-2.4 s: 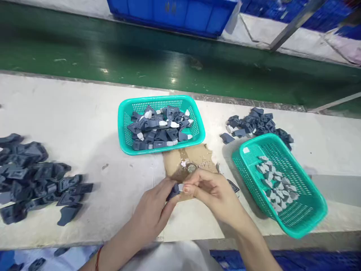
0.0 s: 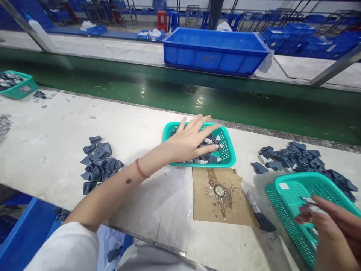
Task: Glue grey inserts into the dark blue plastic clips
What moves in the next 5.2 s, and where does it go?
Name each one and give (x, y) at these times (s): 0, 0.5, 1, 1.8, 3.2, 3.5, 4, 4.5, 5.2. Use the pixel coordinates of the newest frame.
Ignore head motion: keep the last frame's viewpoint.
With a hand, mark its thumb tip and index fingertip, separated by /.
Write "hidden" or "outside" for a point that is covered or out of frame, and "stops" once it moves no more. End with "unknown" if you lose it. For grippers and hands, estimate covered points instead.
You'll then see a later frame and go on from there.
dark blue plastic clip: hidden (100, 149) (140, 170) (203, 200) (201, 197) (202, 196) (202, 195) (200, 194) (200, 200)
small grey insert: hidden (245, 193) (238, 195) (220, 186) (221, 188) (229, 190) (220, 196) (212, 193) (211, 198)
left hand: (216, 146)/(218, 126) (109, 148)/(103, 149) (143, 174)/(143, 162) (209, 210)/(206, 197) (206, 203)/(202, 197) (206, 201)/(210, 196) (204, 200)/(210, 187) (203, 200)/(210, 189) (207, 204)/(213, 199)

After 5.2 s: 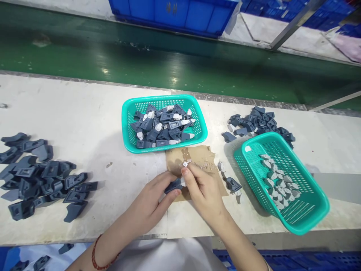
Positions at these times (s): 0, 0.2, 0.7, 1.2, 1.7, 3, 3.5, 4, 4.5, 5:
dark blue plastic clip: (173, 186) (173, 186) (177, 190) (163, 173) hidden hidden hidden hidden hidden hidden
small grey insert: (183, 181) (182, 184) (186, 187) (178, 172) hidden hidden hidden hidden hidden hidden
dark blue plastic clip: hidden hidden hidden hidden hidden hidden (165, 183) (177, 185) (177, 189) (174, 185)
small grey insert: hidden hidden hidden hidden hidden (205, 169) (199, 167) stops
left hand: (179, 188)/(186, 181) (180, 187)/(189, 183) (185, 191)/(188, 194) (165, 173)/(174, 162) (144, 143)/(143, 122) unknown
right hand: (183, 168)/(189, 188) (185, 172)/(184, 189) (188, 174)/(186, 194) (237, 174)/(227, 189) (267, 179)/(263, 177) (206, 164)/(208, 170) (200, 164)/(202, 169) (196, 166)/(200, 176) (198, 168)/(199, 175) (198, 167)/(202, 178)

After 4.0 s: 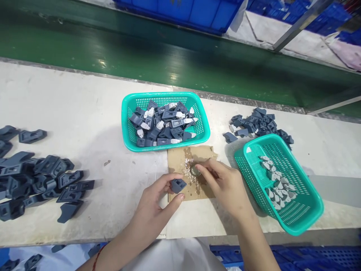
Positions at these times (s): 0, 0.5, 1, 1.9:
small grey insert: (196, 170) (196, 171) (198, 169) (192, 184)
left hand: (181, 193)/(183, 180) (180, 193)/(183, 183) (181, 188)/(170, 186) (182, 193)/(182, 186)
right hand: (197, 166)/(201, 176) (199, 168)/(200, 175) (199, 167)/(203, 178) (190, 172)/(202, 189)

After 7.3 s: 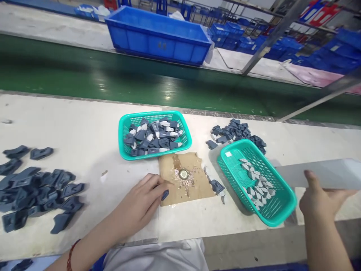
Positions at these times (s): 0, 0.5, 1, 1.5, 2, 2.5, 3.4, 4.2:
dark blue plastic clip: (165, 195) (158, 194) (160, 193) (161, 187) (160, 187) (160, 185) (163, 187) (163, 186)
small grey insert: hidden hidden (247, 162) (201, 165) (184, 172) (180, 173) (190, 174) (174, 188)
left hand: (158, 193)/(174, 190) (155, 198)/(169, 193) (157, 188)/(162, 187) (164, 187)/(164, 181) (162, 187)/(159, 184) (160, 185)/(161, 181) (165, 180)/(165, 174) (164, 181)/(163, 184)

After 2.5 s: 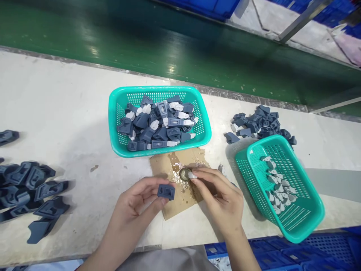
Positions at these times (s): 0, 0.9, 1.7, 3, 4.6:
dark blue plastic clip: (166, 192) (173, 202) (173, 201) (174, 210) hidden
small grey insert: (192, 175) (208, 181) (190, 206) (188, 209) hidden
left hand: (167, 193)/(168, 185) (177, 196)/(174, 180) (176, 197)/(172, 195) (179, 214)/(184, 211) (141, 138)/(137, 112)
right hand: (194, 180)/(190, 177) (209, 185)/(212, 182) (194, 213)/(196, 213) (188, 212)/(191, 215) (271, 177)/(266, 173)

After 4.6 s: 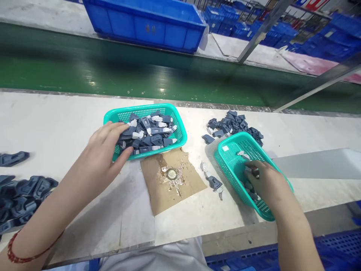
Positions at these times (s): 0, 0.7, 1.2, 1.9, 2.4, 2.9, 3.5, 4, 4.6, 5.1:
dark blue plastic clip: hidden (35, 196) (34, 186) (125, 191) (141, 192) (147, 190) (149, 190) (151, 194) (150, 207) (156, 211)
small grey insert: hidden (205, 167) (182, 168) (179, 173) (176, 174) (182, 174) (172, 190) (164, 194) (163, 201) (167, 206)
left hand: (129, 143)/(126, 126) (56, 189)/(52, 174) (48, 177)/(48, 180) (126, 188)/(130, 183) (141, 190)/(144, 183) (147, 189)/(148, 183) (151, 188)/(155, 185) (156, 189)/(159, 187) (159, 212)/(167, 203) (163, 213)/(165, 220)
right hand: (248, 169)/(245, 166) (204, 162)/(201, 165) (183, 163)/(182, 167) (180, 176)/(177, 174) (178, 178)/(174, 175) (181, 176)/(182, 173) (174, 195)/(170, 189) (167, 199)/(161, 195) (163, 203)/(160, 200) (166, 208)/(164, 215)

